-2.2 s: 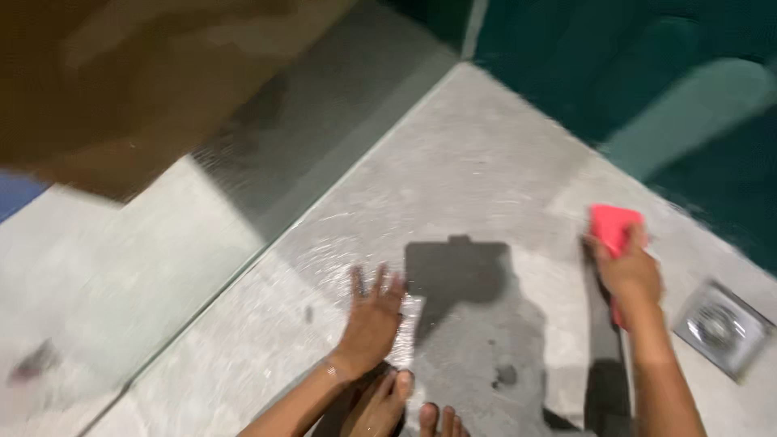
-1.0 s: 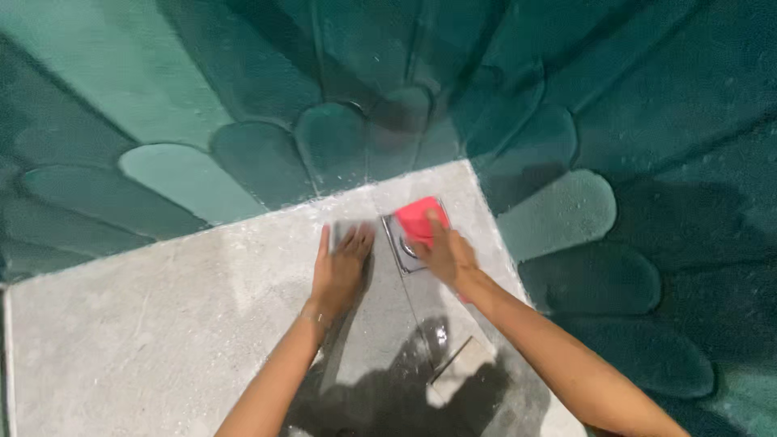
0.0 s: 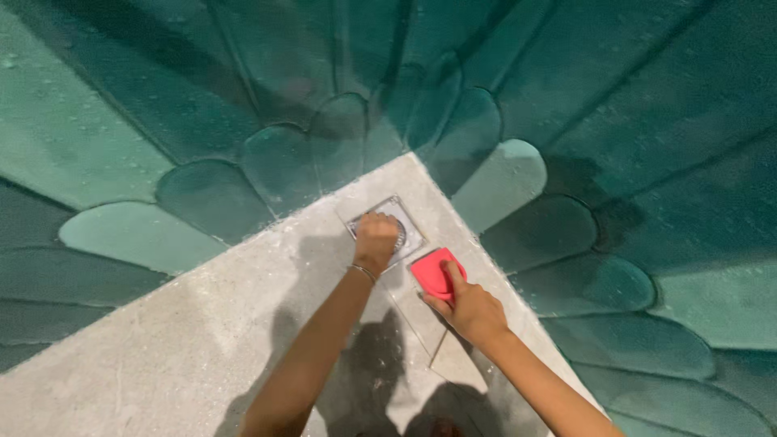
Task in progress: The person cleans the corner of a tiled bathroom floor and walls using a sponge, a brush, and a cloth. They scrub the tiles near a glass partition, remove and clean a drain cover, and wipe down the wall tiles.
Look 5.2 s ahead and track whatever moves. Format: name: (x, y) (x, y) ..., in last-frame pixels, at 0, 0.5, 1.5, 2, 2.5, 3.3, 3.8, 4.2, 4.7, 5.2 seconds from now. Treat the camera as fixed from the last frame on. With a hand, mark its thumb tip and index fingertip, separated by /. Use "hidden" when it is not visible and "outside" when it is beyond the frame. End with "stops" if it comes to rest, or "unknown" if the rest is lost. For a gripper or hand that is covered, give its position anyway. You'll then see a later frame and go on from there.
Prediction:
red scrub brush: (438, 274) (419, 268) (410, 254) (378, 274) (407, 257) (398, 262) (408, 282) (402, 277) (427, 267) (427, 263)
round metal drain strainer: (392, 233) (377, 260) (367, 280) (364, 283) (361, 286) (366, 300) (351, 282) (371, 311) (362, 287) (380, 300)
left hand: (386, 231)/(388, 227) (383, 266)/(389, 261) (346, 272)/(368, 263) (348, 276)/(369, 264) (344, 287)/(372, 263) (348, 284)/(379, 261) (332, 273)/(354, 265) (353, 295)/(388, 275) (339, 284)/(364, 270) (362, 282)/(389, 285)
right hand: (422, 299)/(445, 263) (409, 285)/(427, 262) (397, 293)/(419, 244) (381, 306)/(395, 241) (394, 303)/(414, 240) (401, 315)/(411, 236) (411, 330)/(416, 257) (404, 332)/(417, 254) (426, 313)/(436, 246) (427, 310)/(438, 240)

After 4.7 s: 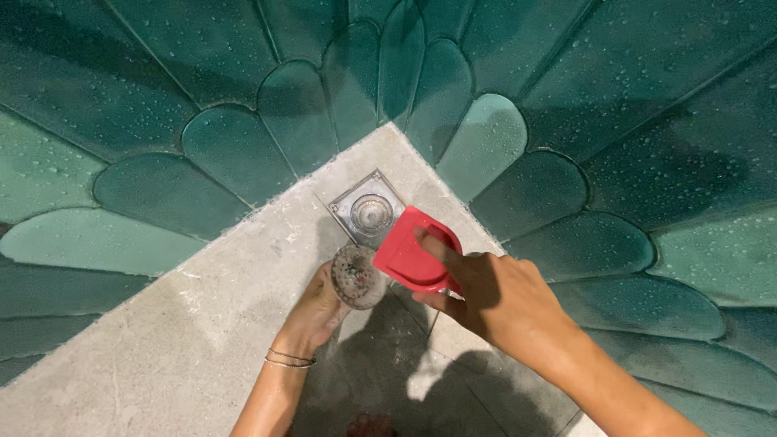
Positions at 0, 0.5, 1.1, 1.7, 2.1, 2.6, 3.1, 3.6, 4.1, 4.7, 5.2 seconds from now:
red scrub brush: (418, 252) (417, 249) (417, 265) (421, 246) (420, 258) (411, 254) (426, 257) (410, 277) (408, 287) (449, 240) (396, 266)
round metal drain strainer: (358, 277) (378, 289) (356, 270) (383, 289) (359, 272) (386, 288) (368, 282) (355, 269) (360, 272) (336, 270) (359, 290)
left hand: (333, 276)/(360, 259) (357, 273)/(386, 271) (345, 262)/(364, 266) (372, 283)/(392, 274) (349, 263)/(367, 266) (382, 273)/(394, 266) (355, 275)/(379, 269) (343, 262)/(365, 263) (346, 271)/(370, 263) (341, 279)/(337, 270) (355, 281)/(369, 275)
right hand: (420, 300)/(425, 230) (421, 297)/(426, 223) (423, 310)/(429, 253) (418, 290)/(435, 235) (426, 302)/(428, 236) (412, 299)/(423, 225) (416, 299)/(432, 231) (413, 323)/(417, 256) (432, 328)/(443, 289) (445, 273)/(461, 225) (407, 304)/(411, 240)

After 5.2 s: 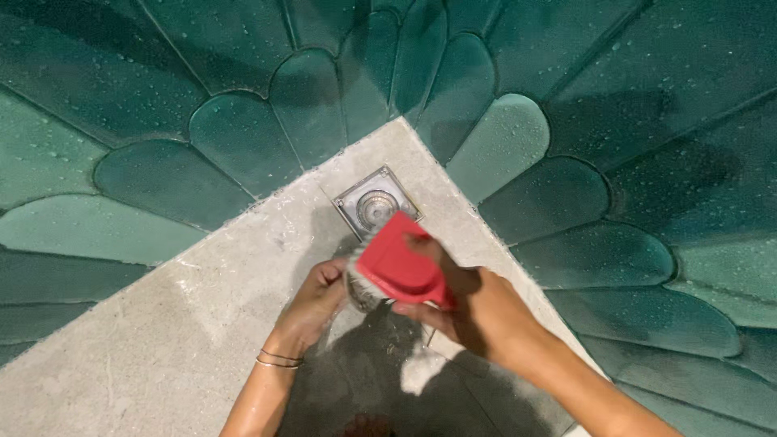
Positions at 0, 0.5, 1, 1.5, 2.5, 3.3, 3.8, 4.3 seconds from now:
red scrub brush: (401, 262) (430, 229) (422, 243) (412, 265) (388, 209) (466, 226) (404, 153) (398, 149)
round metal drain strainer: (362, 284) (353, 266) (357, 268) (360, 268) (292, 228) (292, 241) stops
left hand: (357, 275)/(370, 269) (350, 260)/(363, 259) (353, 263)/(366, 253) (359, 267)/(367, 262) (308, 252)/(307, 230) (343, 267)/(340, 244) (349, 271)/(342, 249) (327, 269)/(328, 232)
right hand: (410, 300)/(416, 236) (419, 281)/(436, 263) (419, 288)/(439, 261) (418, 301)/(423, 246) (383, 237)/(393, 203) (442, 253)/(466, 220) (394, 176)/(419, 145) (383, 171)/(410, 139)

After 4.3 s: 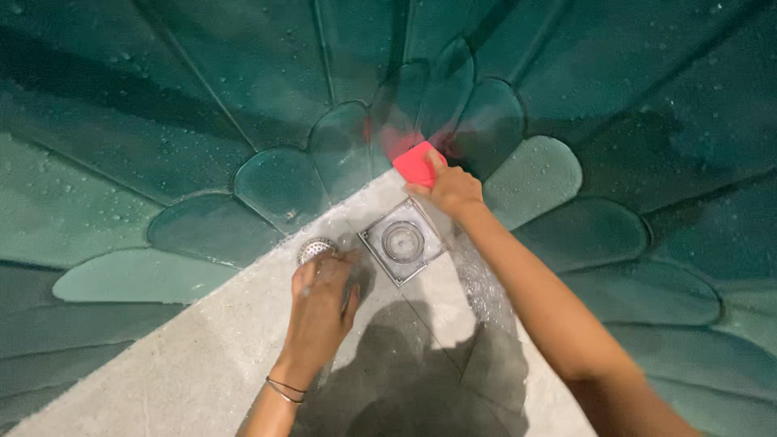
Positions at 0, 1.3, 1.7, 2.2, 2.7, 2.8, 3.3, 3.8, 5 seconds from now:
red scrub brush: (420, 166) outside outside outside outside outside outside outside outside
square tile drain cover: (495, 368) (613, 417) outside outside outside outside outside outside outside
left hand: (354, 292)/(354, 254) outside/(554, 363) outside/(568, 374) outside/(580, 418) outside outside outside/(617, 435) outside/(610, 436) outside/(607, 422)
right hand: (406, 189)/(431, 156) outside outside outside outside outside outside outside outside

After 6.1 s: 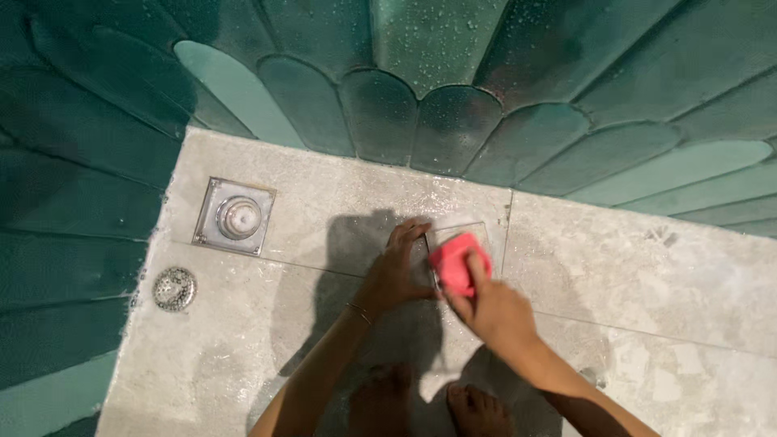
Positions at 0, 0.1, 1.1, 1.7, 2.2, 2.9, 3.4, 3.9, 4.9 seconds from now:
red scrub brush: (460, 265) (462, 275) (551, 290) (547, 295) (513, 285) (480, 287) (501, 264) (458, 273) (519, 316)
square tile drain cover: (459, 251) (461, 251) (484, 254) (494, 267) (467, 280) (451, 274) (465, 281) (451, 248) (455, 294)
left hand: (446, 298)/(427, 222) (447, 297)/(430, 223) (467, 268)/(471, 211) (468, 263)/(490, 233) (470, 326)/(473, 262) (435, 243)/(476, 229) (443, 243)/(489, 250) (456, 257)/(484, 272) (450, 266)/(460, 256)
right hand: (449, 291)/(475, 254) (450, 304)/(477, 266) (539, 295)/(565, 282) (561, 282)/(559, 331) (494, 294)/(510, 245) (463, 298)/(479, 267) (481, 289)/(490, 245) (469, 285)/(456, 251) (495, 326)/(497, 296)

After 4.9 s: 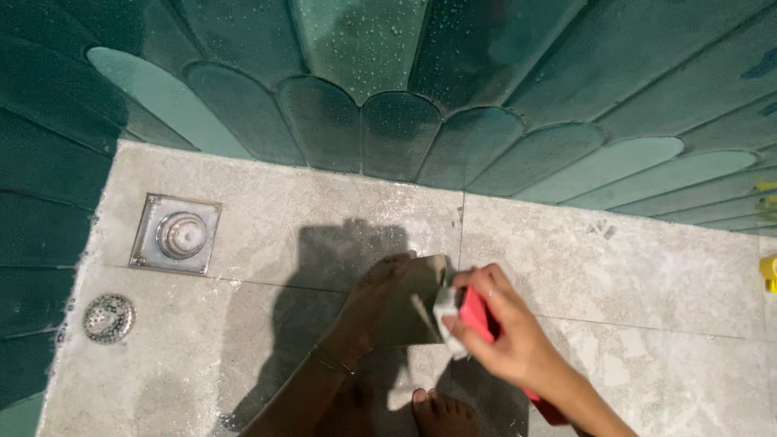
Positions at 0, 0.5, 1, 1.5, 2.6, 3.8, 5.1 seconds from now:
red scrub brush: (474, 316) (458, 290) (470, 270) (424, 314) (421, 305) (462, 270) (421, 320)
square tile drain cover: (413, 300) (421, 335) (409, 322) (396, 290) (392, 295) (412, 319) (388, 307)
left hand: (406, 272)/(416, 261) (423, 284)/(428, 290) (407, 275)/(425, 288) (394, 256)/(416, 262) (411, 271)/(437, 268) (430, 301)/(425, 272) (406, 305)/(422, 284)
right hand: (451, 328)/(451, 298) (445, 308)/(450, 260) (451, 268)/(453, 245) (429, 330)/(409, 297) (423, 307)/(426, 294) (438, 287)/(448, 253) (415, 328)/(424, 284)

